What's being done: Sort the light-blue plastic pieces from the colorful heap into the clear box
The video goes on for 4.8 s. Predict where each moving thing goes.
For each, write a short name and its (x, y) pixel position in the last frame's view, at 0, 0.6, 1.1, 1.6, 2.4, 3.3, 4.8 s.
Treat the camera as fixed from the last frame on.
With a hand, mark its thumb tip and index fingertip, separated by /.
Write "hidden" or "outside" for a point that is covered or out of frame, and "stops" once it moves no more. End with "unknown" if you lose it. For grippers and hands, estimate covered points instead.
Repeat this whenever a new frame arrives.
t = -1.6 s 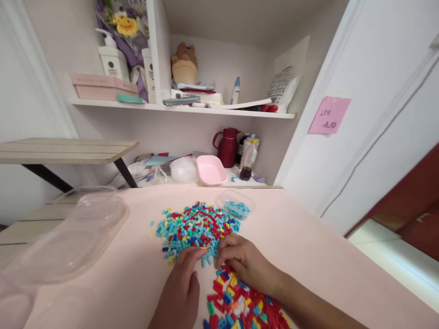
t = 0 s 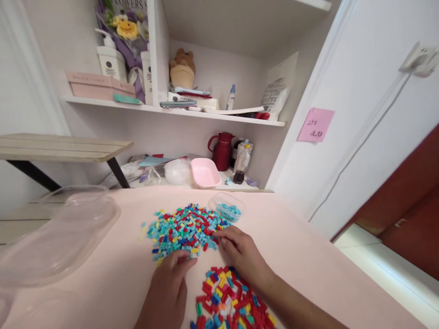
left hand: (180, 278)/(196, 261) (187, 284)/(203, 282) (191, 286)/(206, 283) (192, 288)/(206, 283) (192, 288)/(206, 285) (192, 282)/(205, 284) unknown
right hand: (224, 239)/(214, 237) (224, 249)/(215, 246) (225, 253)/(213, 244) (225, 252)/(215, 246) (229, 235)/(223, 234) (244, 221)/(237, 220) (239, 244)/(226, 237)

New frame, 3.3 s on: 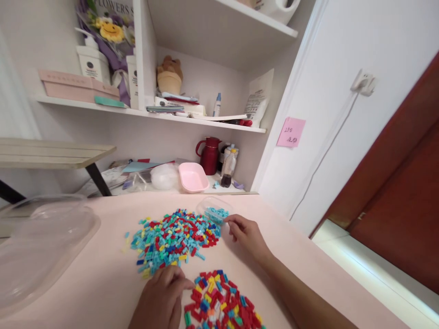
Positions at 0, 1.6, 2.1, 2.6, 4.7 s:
small light-blue plastic piece: hidden hidden (222, 241) (236, 209) hidden
right hand: (232, 223)/(225, 223) (227, 247)/(214, 241) (226, 252)/(226, 246) (238, 212)/(237, 213) (239, 221)/(236, 225)

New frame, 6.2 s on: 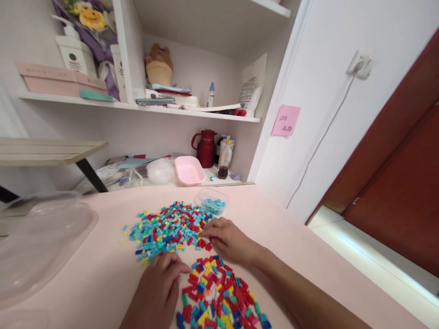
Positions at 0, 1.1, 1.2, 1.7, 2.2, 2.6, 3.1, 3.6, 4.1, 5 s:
small light-blue plastic piece: hidden hidden hidden (220, 247) (223, 207) hidden hidden hidden hidden hidden
left hand: (178, 275)/(191, 274) (181, 278)/(193, 272) (181, 278)/(193, 272) (181, 279)/(192, 270) (178, 279)/(193, 275) (177, 278)/(193, 277) (175, 281)/(193, 277) (175, 282)/(193, 278) (175, 283)/(193, 277) (175, 290)/(193, 278)
right hand: (216, 240)/(200, 237) (217, 252)/(207, 251) (217, 251)/(208, 252) (223, 251)/(219, 251) (227, 207)/(225, 208) (237, 200)/(233, 196) (206, 244)/(197, 245) (216, 244)/(207, 247) (206, 252)/(201, 245) (219, 215)/(215, 203)

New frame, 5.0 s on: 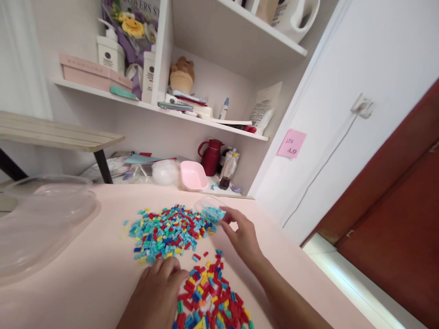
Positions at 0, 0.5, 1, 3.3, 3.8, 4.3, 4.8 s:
small light-blue plastic piece: hidden (219, 240) (219, 244) (227, 201) hidden hidden hidden
right hand: (222, 223)/(220, 210) (230, 223)/(224, 223) (225, 245)/(219, 246) (229, 204)/(226, 204) (215, 235)/(208, 236) (206, 255)/(201, 252) (205, 260)/(196, 249)

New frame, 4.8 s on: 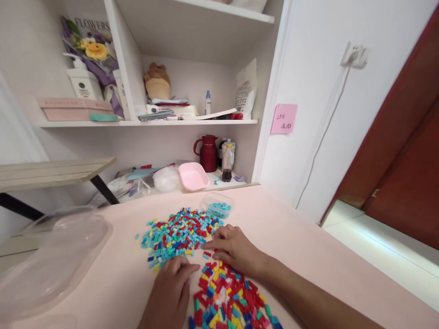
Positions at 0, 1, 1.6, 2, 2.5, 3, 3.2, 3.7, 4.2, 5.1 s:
small light-blue plastic piece: hidden hidden hidden hidden (215, 249) (221, 230) (223, 209) hidden hidden hidden
small light-blue plastic piece: hidden (205, 249) (205, 249) (205, 249) (205, 249) (205, 249) (205, 249) (205, 249) (205, 249) (217, 216)
left hand: (188, 279)/(201, 269) (187, 283)/(204, 266) (188, 285)/(206, 267) (190, 293)/(204, 272) (187, 280)/(200, 265) (184, 281)/(199, 270) (183, 281)/(199, 272) (186, 276)/(198, 268) stops
right hand: (213, 257)/(203, 248) (219, 260)/(214, 261) (213, 265)/(204, 265) (215, 264)/(212, 266) (216, 248)/(215, 251) (222, 230)/(223, 231) (224, 209)/(225, 210) (233, 204)/(227, 202) (211, 249)/(207, 245) (218, 220)/(214, 218)

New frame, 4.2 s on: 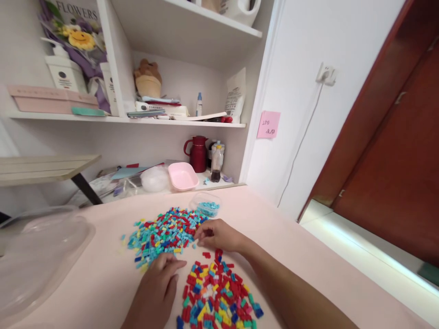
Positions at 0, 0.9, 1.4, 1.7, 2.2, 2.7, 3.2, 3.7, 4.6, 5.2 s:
small light-blue plastic piece: (194, 246) (207, 214) hidden hidden hidden hidden hidden hidden hidden hidden
left hand: (176, 274)/(188, 265) (175, 276)/(188, 266) (176, 275)/(187, 267) (176, 274)/(187, 267) (176, 275)/(187, 267) (176, 275)/(188, 267) (175, 275)/(187, 264) (166, 273)/(182, 257) (140, 262)/(149, 253) (157, 260)/(165, 251)
right hand: (200, 246)/(196, 243) (208, 218)/(204, 216) (224, 200)/(222, 192) (222, 212)/(218, 215) (216, 228)/(211, 228) (202, 248)/(198, 244) (201, 241)/(191, 234) (202, 237)/(194, 235) (205, 257)/(199, 264) (196, 242)/(183, 241)

